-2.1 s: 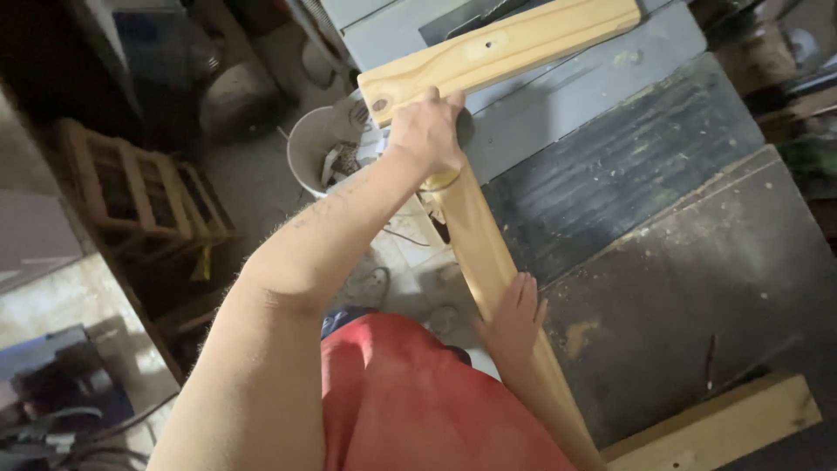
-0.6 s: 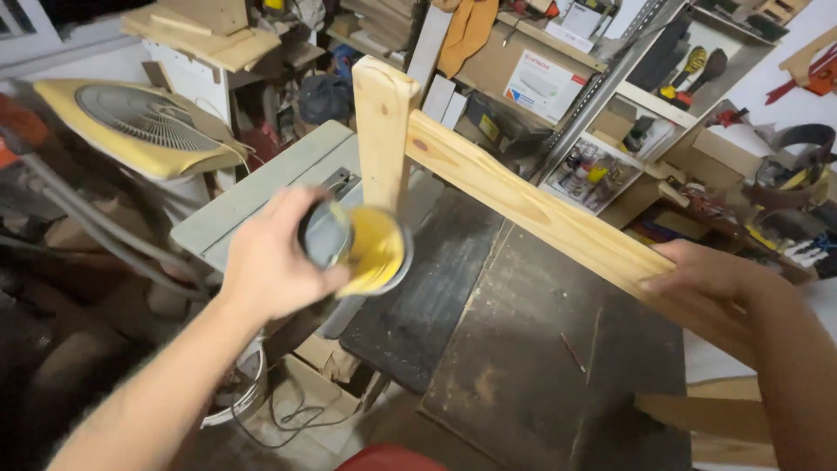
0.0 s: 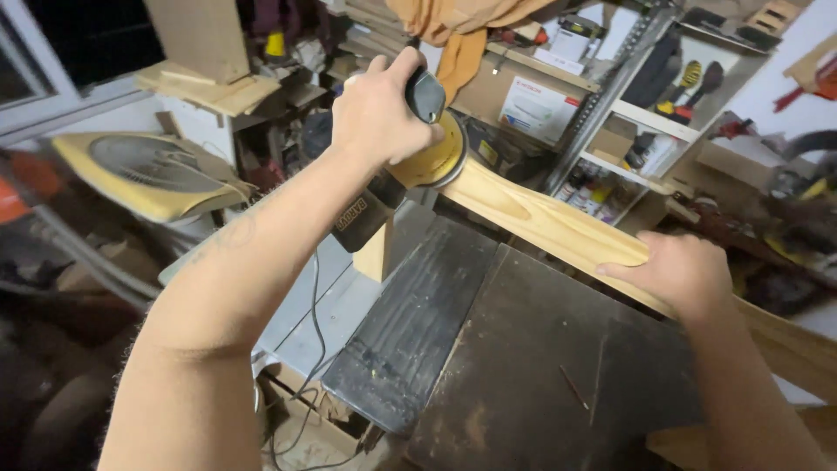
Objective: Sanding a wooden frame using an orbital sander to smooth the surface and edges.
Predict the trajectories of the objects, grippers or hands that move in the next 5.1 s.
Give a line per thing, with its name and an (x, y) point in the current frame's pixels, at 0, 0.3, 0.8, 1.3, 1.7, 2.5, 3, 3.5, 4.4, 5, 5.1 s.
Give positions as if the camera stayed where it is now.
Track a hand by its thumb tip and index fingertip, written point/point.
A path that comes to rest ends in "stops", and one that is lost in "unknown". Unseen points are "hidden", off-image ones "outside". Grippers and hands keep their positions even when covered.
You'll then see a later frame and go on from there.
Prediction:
yellow and black orbital sander: (412, 154) (459, 157) (472, 148) (495, 153) (509, 164) (499, 149) (504, 164) (492, 149) (500, 141) (574, 173) (553, 162)
pine wooden frame: (575, 242) (584, 235) (592, 233) (592, 231) (591, 227) (594, 227) (593, 225) (590, 227) (593, 227) (615, 238) (614, 238)
left hand: (437, 136)/(417, 79) (495, 136)/(495, 72) (508, 118)/(513, 59) (525, 123)/(537, 68) (516, 136)/(534, 92) (503, 165)/(495, 121) (513, 139)/(531, 85) (508, 120)/(513, 74) (540, 109)/(531, 54) (623, 136)/(622, 79) (600, 129)/(588, 88)
right hand: (596, 272)/(650, 270) (605, 266)/(662, 263) (602, 257)/(656, 243) (595, 253)/(643, 241) (597, 249)/(643, 239) (595, 248)/(640, 235) (595, 248)/(643, 238) (593, 248)/(635, 227) (593, 249)/(636, 233) (616, 259)/(658, 249) (653, 284)/(695, 278)

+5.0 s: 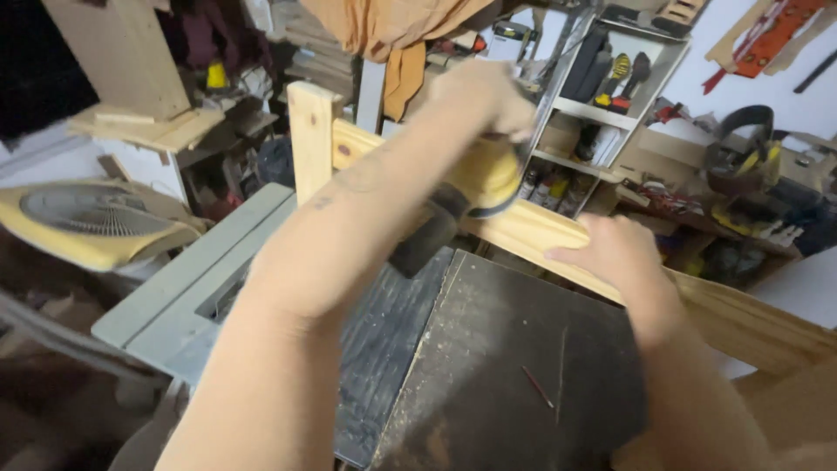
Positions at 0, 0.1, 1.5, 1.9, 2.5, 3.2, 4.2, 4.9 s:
yellow and black orbital sander: (479, 177) (456, 168) (531, 199) (475, 178) (473, 184) (545, 241) (471, 187) (506, 183)
pine wooden frame: (543, 235) (542, 235) (562, 248) (547, 240) (545, 245) (570, 257) (536, 245) (547, 248)
left hand: (512, 136)/(511, 80) (490, 131)/(480, 92) (575, 165)/(559, 134) (516, 143)/(507, 96) (489, 166)/(479, 107) (544, 279)/(536, 224) (476, 154)/(470, 106) (559, 150)/(534, 126)
right hand: (544, 257)/(586, 242) (581, 277)/(623, 267) (615, 294)/(661, 283) (611, 295)/(665, 290) (606, 304)/(648, 277) (606, 305)/(649, 273) (604, 306)/(659, 290) (601, 307)/(663, 296)

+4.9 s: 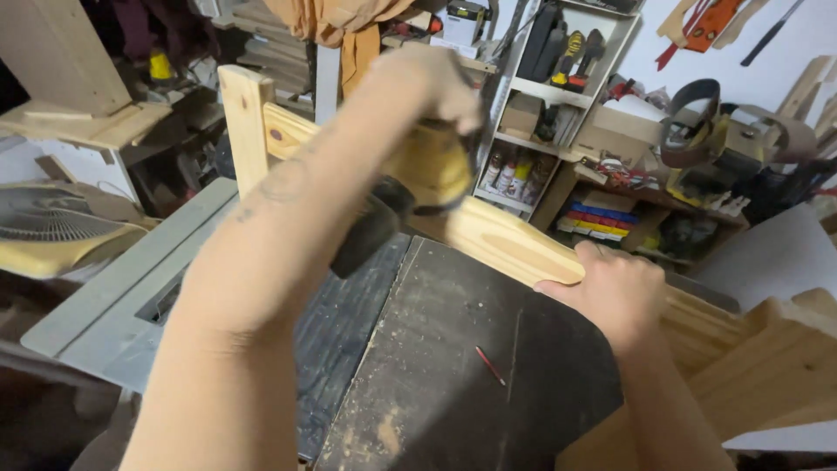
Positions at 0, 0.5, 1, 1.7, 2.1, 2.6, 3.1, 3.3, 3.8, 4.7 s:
yellow and black orbital sander: (421, 167) (517, 207) (357, 172) (394, 205) (408, 193) (454, 217) (512, 255) (471, 245) (497, 268) (514, 271)
pine wooden frame: (484, 232) (519, 261) (471, 226) (474, 230) (468, 240) (506, 291) (508, 312) (501, 301) (509, 300) (517, 290)
left hand: (467, 131)/(447, 106) (555, 167)/(546, 153) (366, 128)/(364, 92) (392, 235)/(368, 182) (435, 169)/(428, 118) (513, 205)/(545, 122) (579, 241)/(597, 161) (516, 218)/(519, 151) (543, 253)/(545, 200) (571, 245)/(574, 181)
right hand: (538, 288)/(594, 274) (538, 288)/(591, 267) (540, 288)/(597, 271) (549, 292)/(598, 282) (527, 302)/(586, 285) (619, 370)/(660, 361) (703, 387)/(786, 405) (695, 381)/(812, 435) (731, 363)/(801, 417) (739, 343)/(796, 371)

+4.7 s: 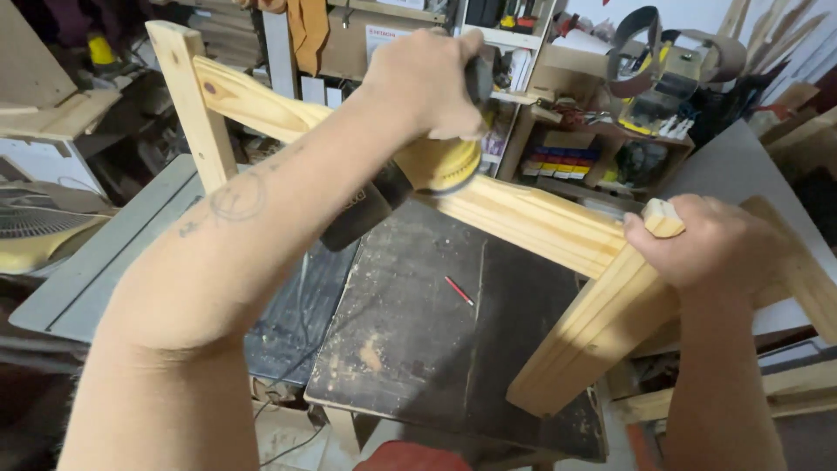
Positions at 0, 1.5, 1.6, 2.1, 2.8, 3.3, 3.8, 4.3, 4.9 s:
yellow and black orbital sander: (429, 157) (438, 163) (473, 183) (383, 154) (398, 158) (404, 145) (509, 185) (538, 189) (558, 212)
pine wooden frame: (458, 200) (475, 209) (368, 149) (439, 193) (446, 200) (448, 197) (359, 128) (358, 134) (392, 147)
left hand: (469, 123)/(469, 69) (443, 190)/(435, 121) (457, 211)/(475, 155) (385, 172)/(367, 112) (437, 126)/(438, 74) (446, 111)/(460, 31) (563, 153)/(606, 70) (593, 167)/(624, 89) (611, 185)/(663, 91)
right hand: (640, 211)/(682, 224) (653, 218)/(694, 246) (659, 219)/(693, 251) (649, 225)/(692, 253) (636, 205)/(663, 236) (638, 209)/(658, 225) (715, 191)/(675, 197) (716, 194)/(677, 206) (713, 200)/(674, 206)

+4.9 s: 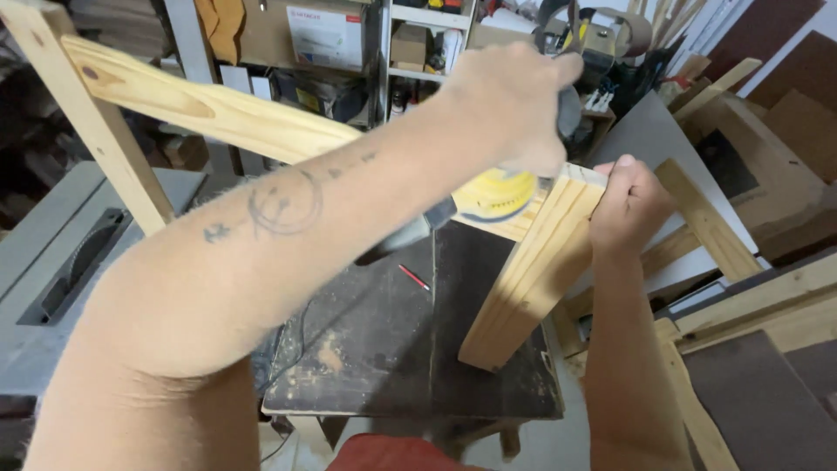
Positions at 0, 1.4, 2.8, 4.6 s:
yellow and black orbital sander: (492, 190) (498, 193) hidden (227, 159)
pine wooden frame: (320, 139) (342, 158) (444, 210) (366, 166)
left hand: (537, 159)/(576, 62) (467, 226)/(510, 169) unknown
right hand: (631, 164)/(598, 173) (629, 172)/(602, 184) (618, 172)/(594, 186) (662, 209)/(677, 212)

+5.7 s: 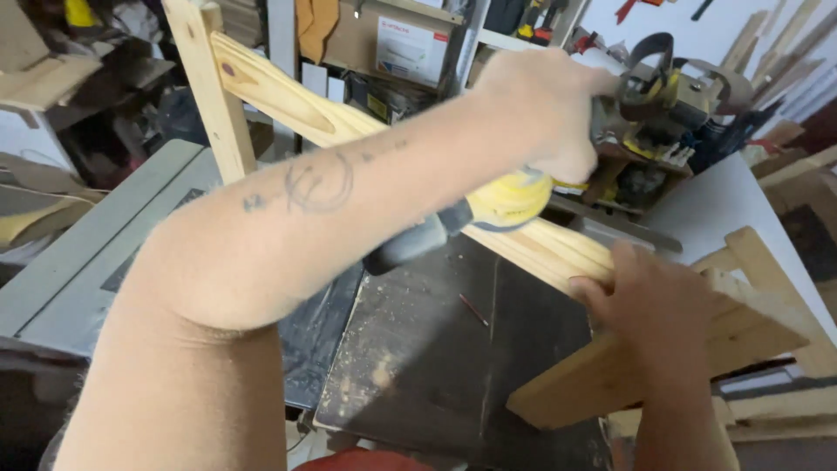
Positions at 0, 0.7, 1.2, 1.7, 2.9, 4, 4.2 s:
yellow and black orbital sander: (504, 199) (405, 161) (332, 130) (267, 129) (285, 58) (260, 56) (222, 53)
pine wooden frame: (504, 241) (458, 212) (440, 185) (405, 159) (413, 173) (406, 173) (404, 171)
left hand: (554, 147)/(588, 95) (447, 109)/(455, 45) (334, 110)/(320, 34) (275, 147)/(248, 98) (311, 11)/outside (275, 9)/outside outside
right hand: (573, 284)/(626, 279) (570, 280)/(619, 274) (491, 239)/(522, 222) (469, 193)/(457, 203) (448, 202)/(438, 204) (449, 204)/(439, 203) (451, 202)/(442, 196)

